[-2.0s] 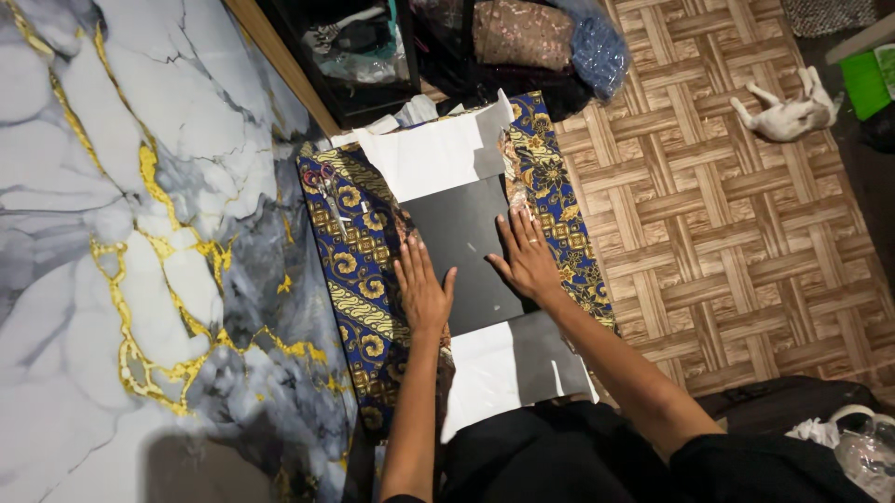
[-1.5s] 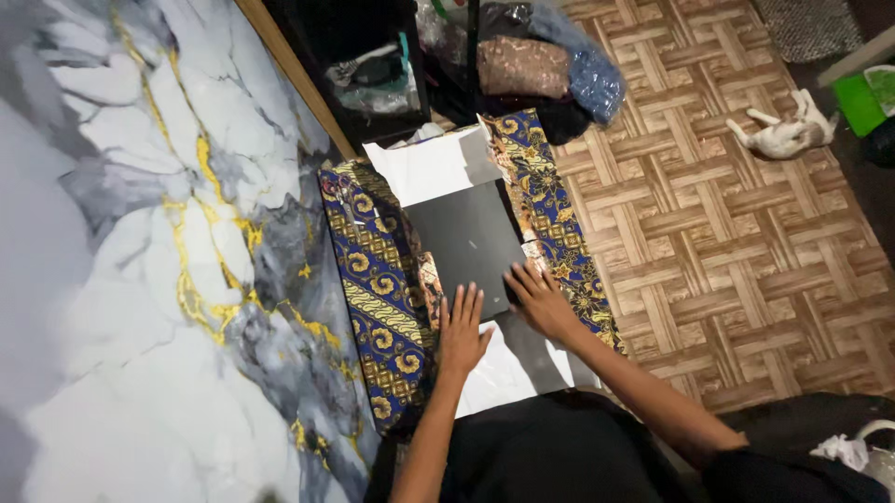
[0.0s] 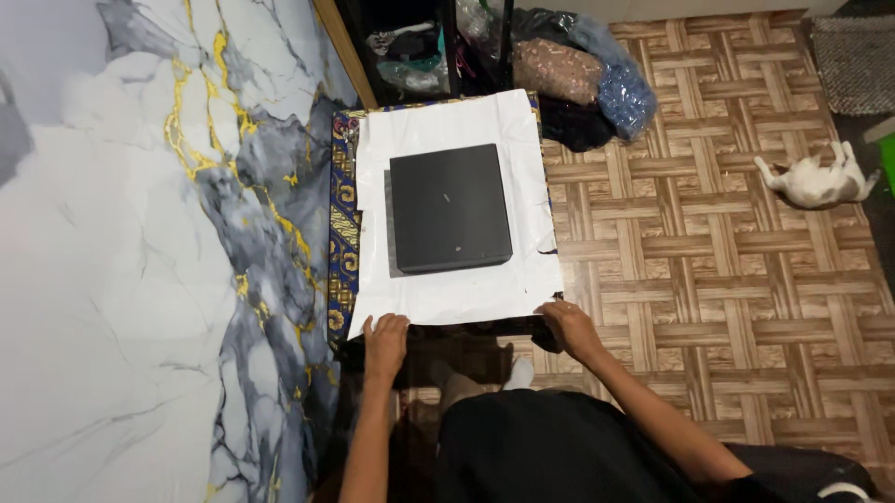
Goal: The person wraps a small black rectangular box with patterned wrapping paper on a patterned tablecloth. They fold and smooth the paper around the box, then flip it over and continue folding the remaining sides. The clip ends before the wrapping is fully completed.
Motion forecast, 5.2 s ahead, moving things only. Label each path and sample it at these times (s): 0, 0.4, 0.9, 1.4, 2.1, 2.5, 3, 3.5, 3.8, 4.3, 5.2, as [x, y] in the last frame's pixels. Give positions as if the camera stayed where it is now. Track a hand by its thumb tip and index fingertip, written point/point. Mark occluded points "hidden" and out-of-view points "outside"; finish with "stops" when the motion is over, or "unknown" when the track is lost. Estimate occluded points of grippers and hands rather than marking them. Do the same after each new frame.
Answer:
patterned wrapping paper with white back: [453, 212] [464, 211] [458, 198] [457, 192] [468, 197] [473, 182] [473, 182] [482, 200] [480, 197] [474, 210] [471, 236]
left hand: [408, 323]/[410, 317] [414, 312]/[414, 308] [408, 235]/[406, 235] [414, 234]/[411, 234] [495, 223]/[482, 200] [500, 213]/[478, 191] [502, 207]/[481, 188] [506, 213]/[463, 191] [505, 212]/[455, 178] [476, 221]/[440, 184] [399, 211]/[379, 192]
right hand: [542, 324]/[539, 311] [560, 299]/[559, 292] [543, 201]/[547, 202] [535, 201]/[539, 206] [530, 209]/[538, 210] [482, 121]/[480, 93] [478, 117]/[473, 95] [493, 164]/[483, 161] [482, 179]/[478, 157] [467, 200]/[459, 178] [459, 228]/[460, 204]

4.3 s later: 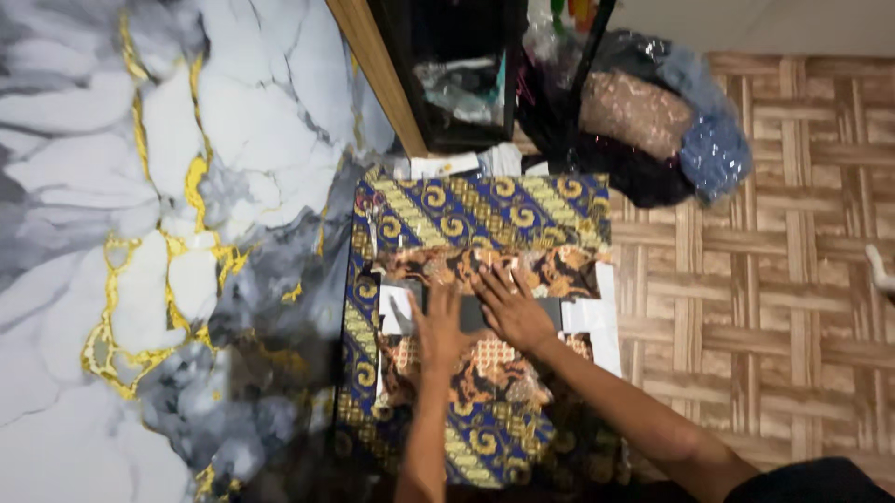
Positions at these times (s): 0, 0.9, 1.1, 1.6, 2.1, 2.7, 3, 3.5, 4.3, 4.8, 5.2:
patterned wrapping paper with white back: [489, 321] [481, 355] [479, 356] [483, 356] [480, 357] [484, 362] [485, 363] [481, 359] [478, 324] [481, 325] [485, 333]
left hand: [491, 333]/[455, 279] [401, 308]/[381, 281] [402, 334]/[389, 308] [482, 375]/[468, 317] [484, 381]/[466, 320] [477, 365]/[467, 326] [479, 363]/[469, 323] [478, 388]/[460, 352] [479, 434]/[452, 390] [477, 435]/[457, 389] [471, 433]/[456, 378]
right hand: [483, 310]/[477, 280] [468, 344]/[474, 310] [468, 342]/[475, 316] [467, 378]/[469, 315] [480, 382]/[464, 315] [460, 394]/[477, 343] [470, 412]/[478, 366] [478, 414]/[480, 368] [492, 382]/[497, 337] [494, 387]/[499, 356] [500, 397]/[508, 374]

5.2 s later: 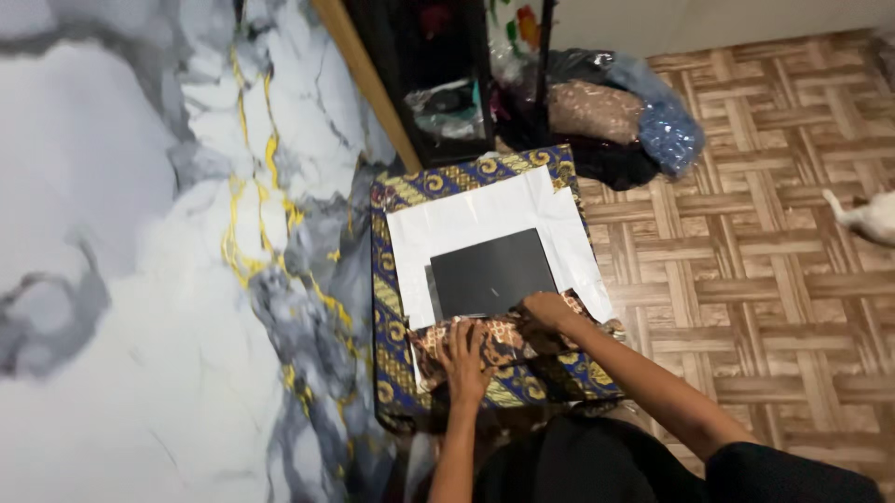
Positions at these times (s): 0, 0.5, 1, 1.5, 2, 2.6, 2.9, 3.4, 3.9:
black rectangular box: [495, 289] [495, 289] [495, 289] [479, 287] [486, 284] [496, 274] [495, 270] [496, 261] [502, 252]
patterned wrapping paper with white back: [495, 279] [493, 279] [486, 296] [493, 293] stops
left hand: [497, 370]/[477, 320] [470, 363]/[468, 333] [453, 394]/[452, 363] [452, 402]/[436, 345] [453, 398]/[456, 343] [458, 380]/[456, 339] [457, 332]/[433, 291] [466, 324]/[444, 283] [469, 328]/[444, 287]
right hand: [517, 334]/[521, 316] [512, 375]/[510, 366] [511, 377]/[534, 361] [523, 326]/[554, 321] [529, 317]/[573, 315] [538, 296]/[572, 275] [545, 276]/[572, 256] [539, 283]/[576, 255] [556, 263]/[572, 229]

